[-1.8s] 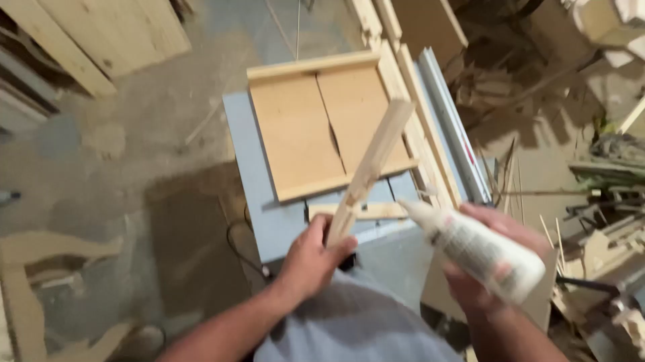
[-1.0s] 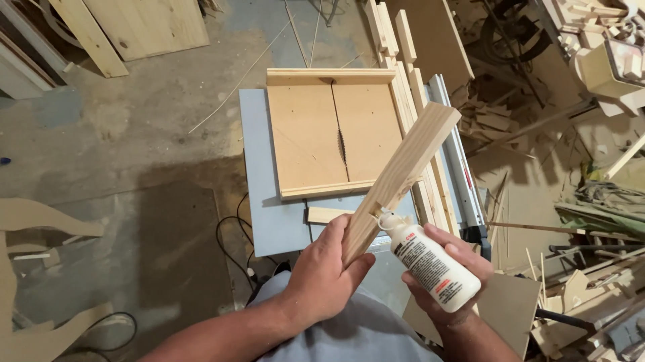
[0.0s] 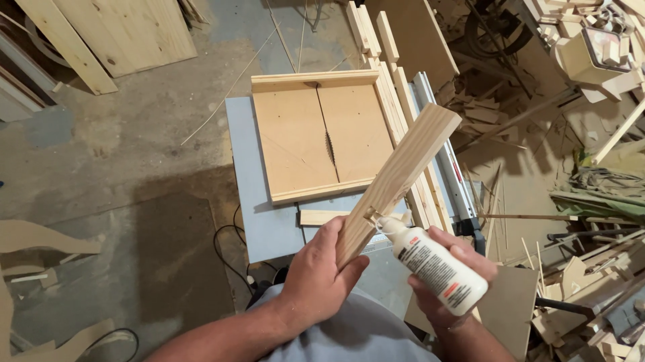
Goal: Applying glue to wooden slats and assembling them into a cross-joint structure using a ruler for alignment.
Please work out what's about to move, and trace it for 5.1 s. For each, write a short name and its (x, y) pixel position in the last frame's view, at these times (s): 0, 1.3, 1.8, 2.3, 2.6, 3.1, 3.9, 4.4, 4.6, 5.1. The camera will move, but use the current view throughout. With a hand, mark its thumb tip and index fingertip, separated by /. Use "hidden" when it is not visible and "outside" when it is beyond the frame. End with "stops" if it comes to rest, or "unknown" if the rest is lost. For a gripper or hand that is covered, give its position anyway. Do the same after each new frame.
notched wooden slat: (393, 188) (397, 193) (390, 202) (358, 187) (343, 184) (235, 210) (192, 257) (206, 237) (215, 252) (194, 309)
white glue bottle: (436, 267) (447, 250) (435, 226) (425, 239) (433, 211) (327, 181) hidden hidden hidden (308, 169)
left hand: (364, 259)/(347, 218) (354, 248)/(338, 211) (334, 238)/(333, 210) (342, 249)/(331, 219) (334, 246)/(323, 216) (252, 254)/(239, 242) (217, 296)/(205, 283) (226, 278)/(218, 264) (242, 287)/(230, 278) (229, 347)/(212, 332)
right hand: (410, 277)/(460, 254) (436, 267)/(458, 234) (434, 238)/(442, 208) (415, 260)/(440, 222) (451, 211)/(428, 194) (333, 192)/(334, 177) (304, 172)/(304, 168) (296, 176)/(301, 170) (292, 172)/(288, 171) (267, 276)/(277, 269)

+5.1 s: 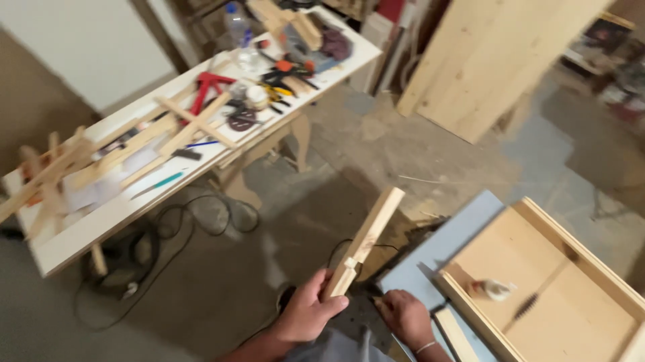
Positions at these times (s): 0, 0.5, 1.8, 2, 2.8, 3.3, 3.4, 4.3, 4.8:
notched wooden slat: (357, 256) (255, 205) (212, 161) (266, 178) (387, 346) outside outside outside outside
knife with teal handle: (158, 185) (158, 185) (248, 182) (265, 201) outside outside outside outside outside
left hand: (345, 299)/(343, 280) (231, 249)/(239, 229) (195, 190)/(198, 179) (241, 205)/(250, 187) outside/(347, 334) outside outside outside outside
right hand: (377, 302)/(386, 308) (276, 248)/(283, 241) (258, 191)/(259, 187) (281, 217)/(275, 203) outside outside outside outside outside

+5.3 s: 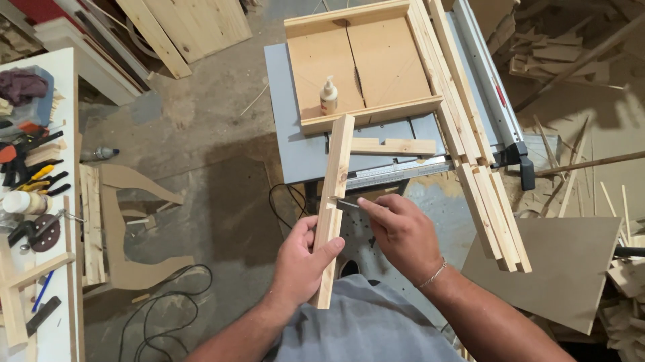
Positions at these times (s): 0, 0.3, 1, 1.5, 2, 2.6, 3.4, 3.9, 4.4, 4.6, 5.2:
notched wooden slat: (333, 204) (334, 205) (339, 206) (346, 206) (352, 205) (338, 210) (317, 199) (338, 201) (348, 196) (349, 191) (338, 151)
knife with teal handle: (356, 206) (355, 208) (359, 212) (363, 222) (367, 235) (361, 227) (352, 250) (365, 212) (373, 201) (375, 195) (378, 142)
left hand: (340, 240)/(329, 223) (342, 241)/(328, 222) (345, 250)/(330, 223) (345, 260)/(330, 223) (343, 266)/(331, 227) (330, 260)/(333, 226) (342, 251)/(333, 220) (343, 248)/(341, 218) (350, 239)/(347, 215) (352, 232)/(347, 209) (325, 184)/(340, 174)
right hand: (373, 214)/(361, 202) (373, 215)/(361, 204) (374, 219)/(365, 211) (380, 228)/(368, 219) (387, 237)/(373, 229) (379, 234)/(366, 220) (362, 255)/(347, 243) (384, 225)/(372, 210) (390, 212)/(377, 201) (398, 208)/(379, 194) (386, 161)/(376, 144)

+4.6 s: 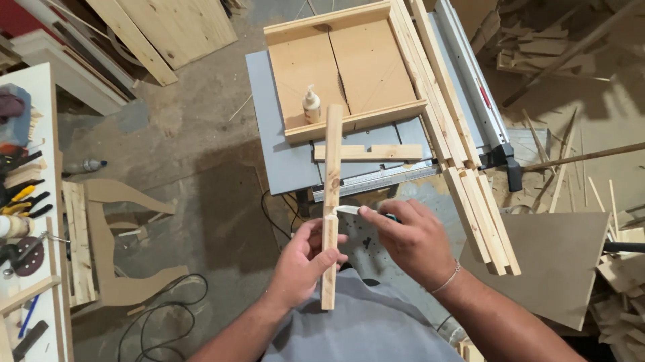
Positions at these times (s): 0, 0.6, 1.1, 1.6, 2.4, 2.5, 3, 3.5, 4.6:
notched wooden slat: (331, 208) (323, 166) (318, 175) (319, 162) stops
knife with teal handle: (358, 210) (361, 153) (383, 151) (391, 154) (394, 156) (395, 158) (382, 157) (385, 159) (398, 161)
left hand: (336, 249)/(332, 223) (310, 197)/(325, 186) (300, 189)/(302, 188) (290, 116)/(289, 114) (278, 115)/(271, 116) (267, 131)/(266, 137) (315, 167)/(311, 169) (311, 162)/(312, 160) (308, 106)/(309, 109)
right hand: (382, 221)/(362, 210) (369, 172)/(358, 155) (384, 159)/(381, 153) (391, 161)/(386, 155) (390, 163)/(384, 159) (391, 166)/(387, 170) (378, 163)/(373, 157) (381, 166)/(378, 160) (392, 166)/(392, 159)

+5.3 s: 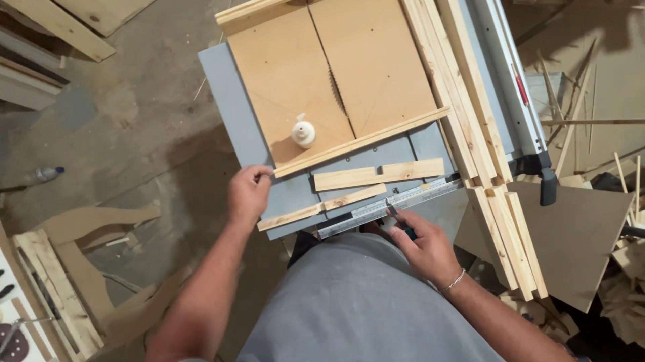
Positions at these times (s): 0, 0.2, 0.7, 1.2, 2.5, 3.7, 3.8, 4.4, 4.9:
notched wooden slat: (322, 207) (322, 207) (322, 207) (322, 207) (376, 179) (383, 172) (385, 172) (386, 178) (388, 181)
knife with teal handle: (396, 216) (387, 216) (384, 218) (387, 233) (400, 199) (412, 200) (412, 198) (416, 206) (416, 205)
left hand: (266, 177)/(272, 171) (274, 192)/(275, 186) (311, 207)/(314, 205) (317, 203)/(322, 202) (361, 220)/(361, 184) (368, 213)/(366, 179) (370, 215)/(367, 178) (369, 220)/(368, 180) (371, 225)/(370, 184)
right hand: (389, 227)/(389, 211) (382, 228)/(379, 212) (377, 230)/(376, 216) (382, 241)/(376, 216) (415, 223)/(405, 211) (428, 223)/(419, 212) (431, 223)/(420, 211) (434, 229)/(426, 217) (436, 231)/(429, 220)

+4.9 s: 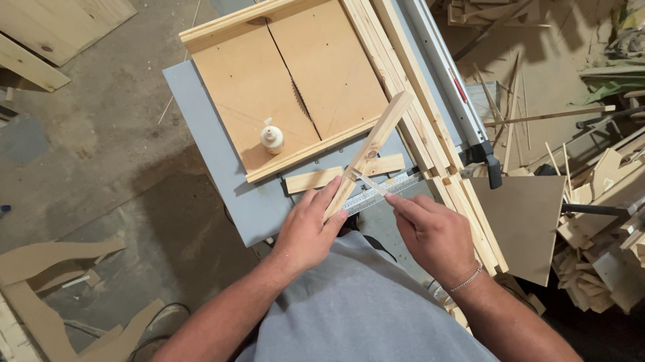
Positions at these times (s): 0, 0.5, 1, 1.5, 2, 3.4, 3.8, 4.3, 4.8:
notched wooden slat: (354, 171) (355, 174) (353, 173) (351, 171) (352, 173) (311, 199) (314, 196) (314, 196) hidden
notched wooden slat: (340, 175) (340, 175) (340, 175) (340, 175) (340, 175) (340, 175) (363, 149) (356, 150) (321, 142)
knife with teal handle: (381, 190) (381, 193) (381, 193) (381, 196) (386, 191) (395, 189) (382, 174) (377, 169) (370, 170)
left hand: (343, 212)/(338, 175) (343, 215)/(338, 179) (342, 212)/(337, 177) (341, 206)/(339, 179) (342, 207)/(341, 179) (282, 216)/(279, 209) (314, 192)/(307, 184) (281, 165)/(266, 162) (313, 217)/(306, 206)
right hand: (401, 211)/(393, 202) (401, 212)/(393, 202) (401, 213)/(393, 203) (401, 215)/(391, 209) (404, 209)/(395, 200) (400, 200)/(400, 190) (379, 181)/(379, 157) (376, 173)/(375, 153) (361, 167)/(357, 148)

